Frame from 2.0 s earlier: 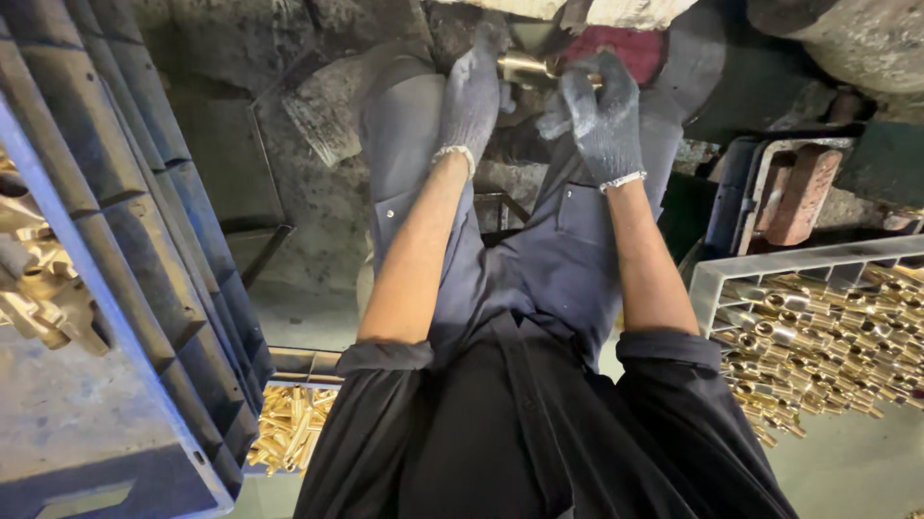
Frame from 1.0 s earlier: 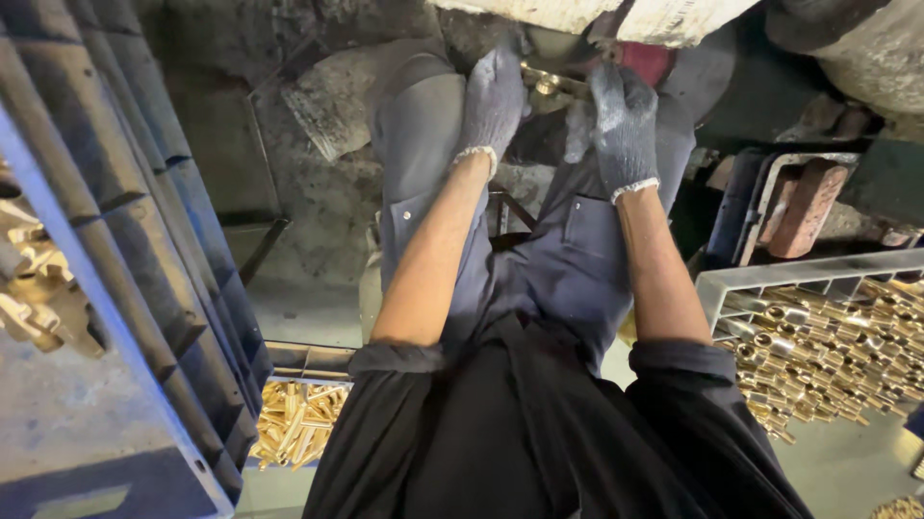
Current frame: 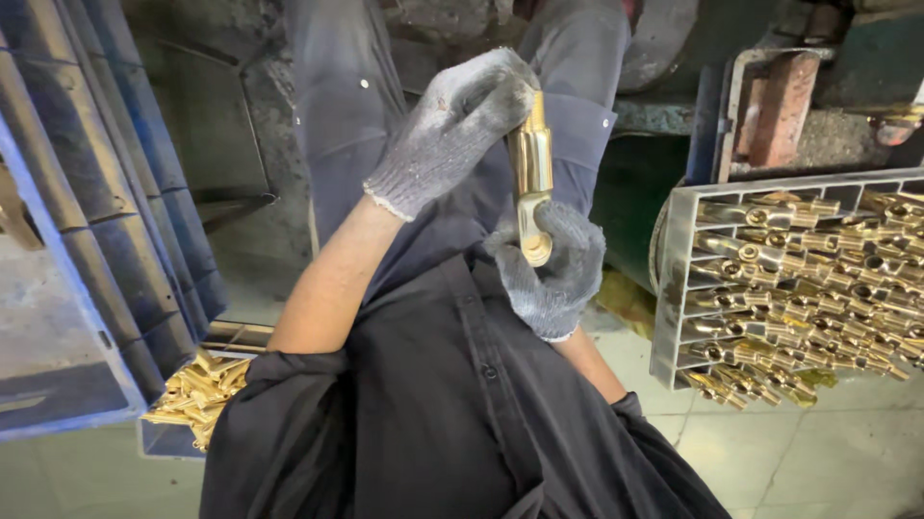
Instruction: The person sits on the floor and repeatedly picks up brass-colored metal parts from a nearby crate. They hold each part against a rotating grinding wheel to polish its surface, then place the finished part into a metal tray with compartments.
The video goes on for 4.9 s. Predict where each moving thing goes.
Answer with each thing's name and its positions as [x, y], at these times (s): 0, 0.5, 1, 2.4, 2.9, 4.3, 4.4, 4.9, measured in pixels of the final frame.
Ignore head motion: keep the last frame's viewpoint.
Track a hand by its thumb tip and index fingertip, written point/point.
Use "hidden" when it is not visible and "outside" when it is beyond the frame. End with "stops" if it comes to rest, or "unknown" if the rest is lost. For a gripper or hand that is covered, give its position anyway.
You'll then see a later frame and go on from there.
polished brass faucet spout: [531, 176] [546, 181] [549, 182] [556, 187] [552, 188] outside stops
left hand: [534, 98]/[532, 106] [576, 99]/[567, 111] [581, 103]/[576, 112] [576, 113]/[593, 126] [571, 118]/[587, 129] outside outside outside
right hand: [508, 242]/[546, 214] [502, 256]/[544, 214] [504, 249]/[545, 211] [496, 249]/[540, 226] [497, 251]/[528, 229] [540, 12]/outside [536, 9]/outside [535, 20]/outside

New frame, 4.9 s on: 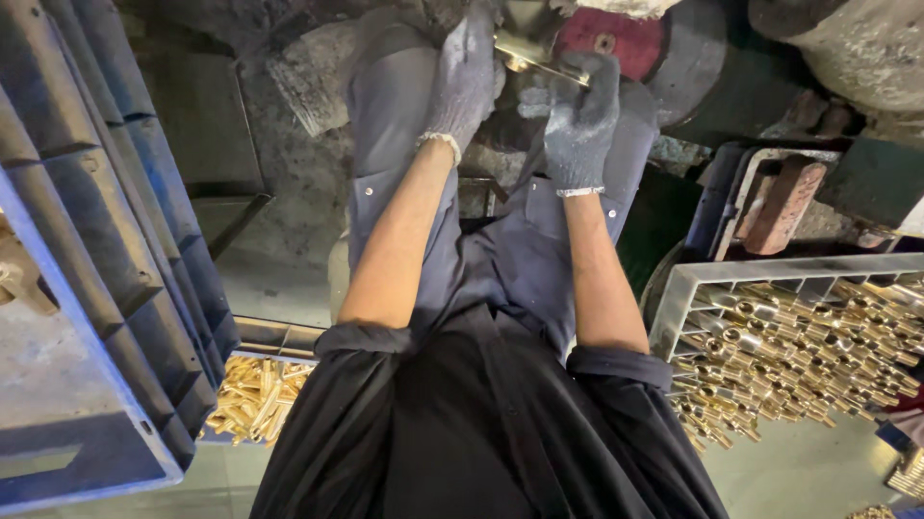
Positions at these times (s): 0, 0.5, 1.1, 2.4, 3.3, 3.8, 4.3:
polished brass faucet spout: [537, 59] [534, 52] [525, 47] [577, 212] [582, 43] [572, 38] [565, 46]
left hand: [485, 44]/[488, 27] [484, 43]/[484, 25] [466, 18]/[479, 32] [585, 158]/[601, 166] [516, 25]/[538, 61] [505, 22]/[527, 58] [497, 26]/[521, 63]
right hand: [562, 79]/[575, 56] [561, 77]/[577, 54] [554, 62]/[574, 41] [548, 263]/[571, 249] [612, 63]/[621, 23] [594, 44]/[609, 27] [588, 50]/[597, 32]

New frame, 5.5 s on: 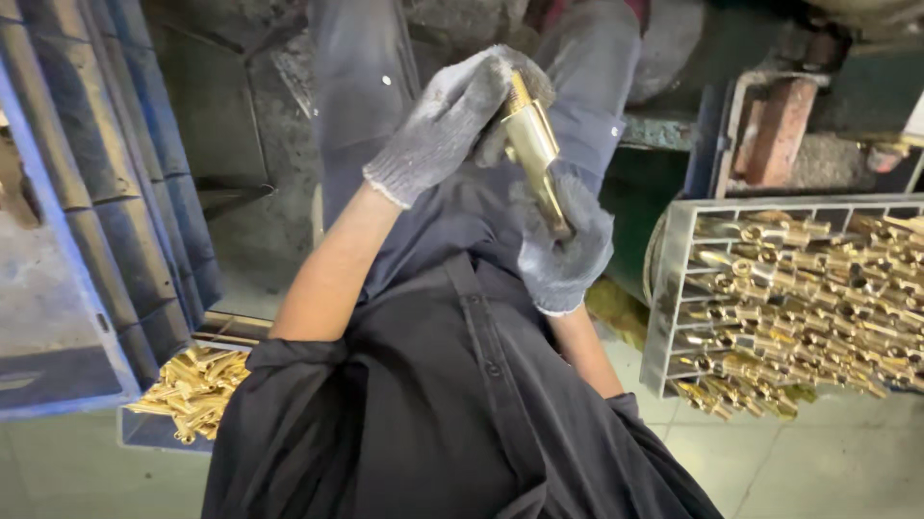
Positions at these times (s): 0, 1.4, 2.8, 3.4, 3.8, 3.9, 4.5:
polished brass faucet spout: [536, 151] [493, 100] [505, 146] [496, 148] [482, 84] [464, 36] [466, 58]
left hand: [501, 70]/[537, 99] [451, 26]/[480, 79] [435, 108]/[455, 108] [418, 111]/[433, 122] [416, 72]/[433, 72] [413, 17]/[427, 30] [416, 38]/[420, 37]
right hand: [526, 199]/[561, 182] [496, 146]/[490, 139] [571, 162]/[518, 160] [567, 179]/[527, 139] [528, 102]/[536, 75] [520, 53]/[518, 44] [526, 32]/[495, 56]

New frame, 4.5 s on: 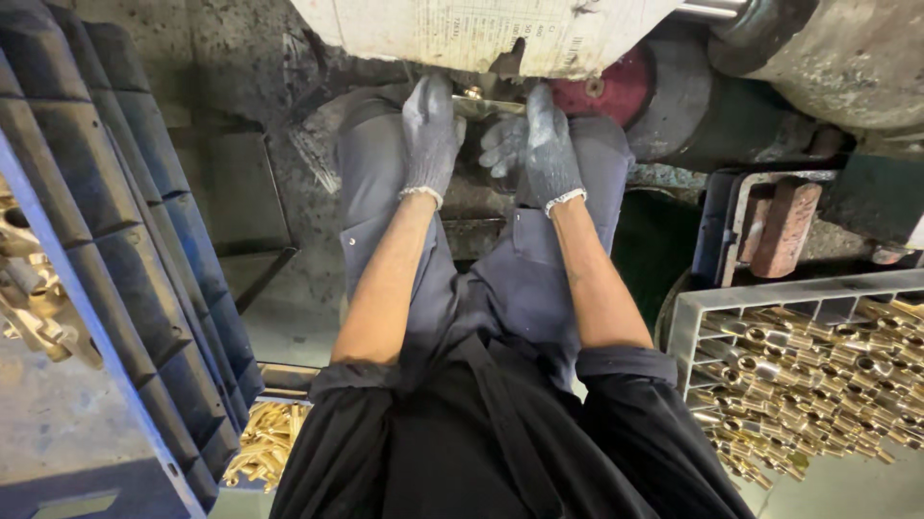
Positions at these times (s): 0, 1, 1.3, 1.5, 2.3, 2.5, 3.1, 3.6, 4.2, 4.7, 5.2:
polished brass faucet spout: [487, 104] [518, 173] [519, 181] [522, 180] [497, 105] [486, 64] [482, 64] [487, 86] [485, 175] [476, 160] [443, 67]
left hand: [441, 83]/[445, 82] [456, 147]/[479, 144] [456, 158]/[479, 146] [456, 161]/[478, 147] [457, 36]/[498, 76] [445, 23]/[479, 64] [430, 13]/[479, 35] [443, 26]/[481, 56] [433, 138]/[480, 146] [433, 114]/[477, 115] [406, 27]/[453, 30]
right hand: [542, 86]/[514, 103] [569, 192]/[559, 160] [569, 203]/[558, 165] [558, 202]/[553, 163] [484, 109]/[475, 101] [474, 71]/[470, 79] [479, 93]/[471, 81] [477, 106]/[473, 100] [449, 237]/[451, 190] [449, 216]/[449, 169] [448, 99]/[448, 99]

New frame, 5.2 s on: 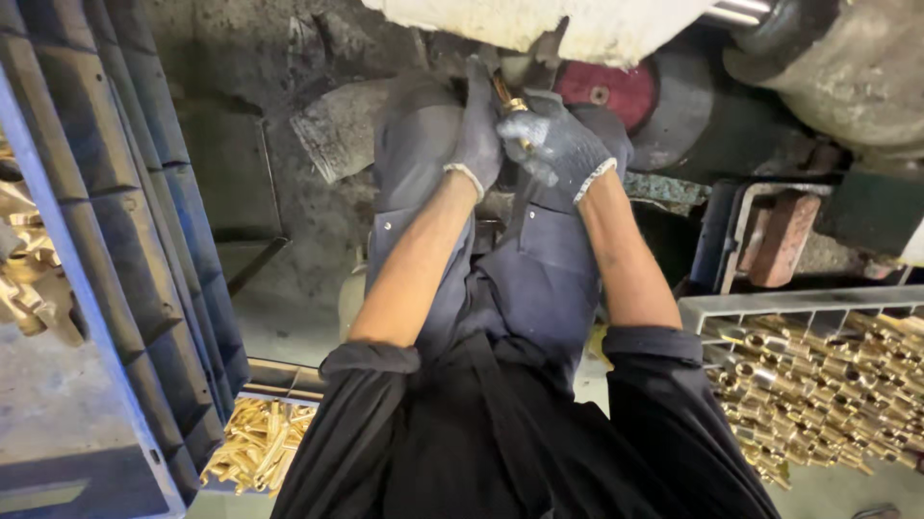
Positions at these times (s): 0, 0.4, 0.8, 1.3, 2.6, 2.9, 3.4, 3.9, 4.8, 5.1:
polished brass faucet spout: [510, 101] [532, 88] [535, 96] [507, 90] [567, 279] [500, 234] [555, 277] hidden hidden hidden
left hand: [477, 62]/[518, 62] [484, 50]/[517, 71] [487, 58]/[525, 51] [464, 51]/[498, 54] [562, 245]/[597, 230] [519, 232]/[534, 220] [514, 271]/[536, 242] [471, 206]/[471, 191] stops
right hand: [514, 133]/[513, 132] [521, 107]/[523, 111] [523, 106]/[520, 119] [507, 105]/[513, 124] [532, 269]/[503, 261] [520, 239]/[479, 246] [602, 279]/[586, 255] [754, 351]/[747, 349] [663, 333]/[663, 315] [671, 338]/[671, 328]

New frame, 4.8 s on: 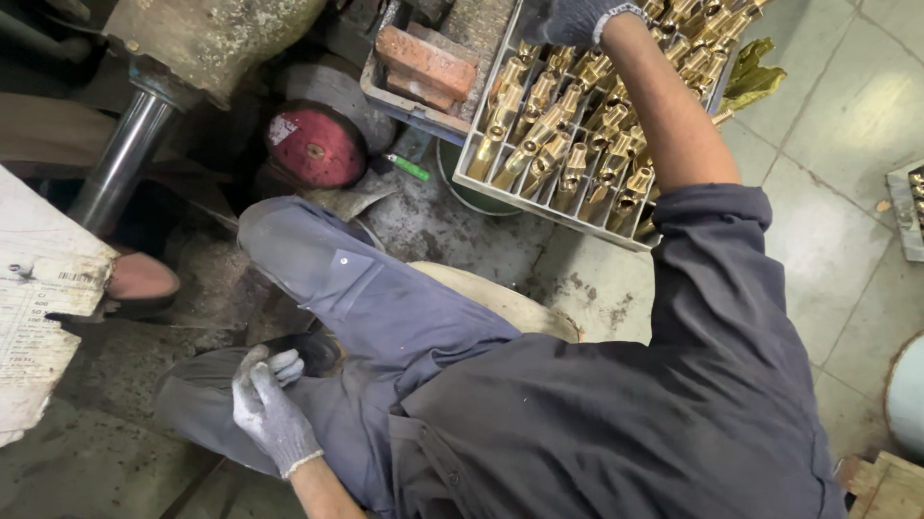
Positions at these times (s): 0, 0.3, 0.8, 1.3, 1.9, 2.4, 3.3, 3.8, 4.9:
brass faucet spout with red marks: hidden hidden hidden [338, 17] [234, 288] [233, 316] [243, 319] [254, 312] [255, 309]
left hand: [260, 365]/[262, 348] [261, 367]/[264, 350] [297, 334]/[314, 320] [179, 454]/[193, 321] [185, 324]/[155, 305] [160, 337]/[136, 313] [185, 353]/[171, 287] [195, 332]/[175, 281] [188, 318]/[156, 293]
right hand: [548, 35]/[528, 26] [562, 17]/[553, 9] outside outside [284, 270]/[283, 252] [297, 321]/[285, 289] [310, 338]/[299, 313] [323, 333]/[297, 304] [317, 311]/[316, 295]

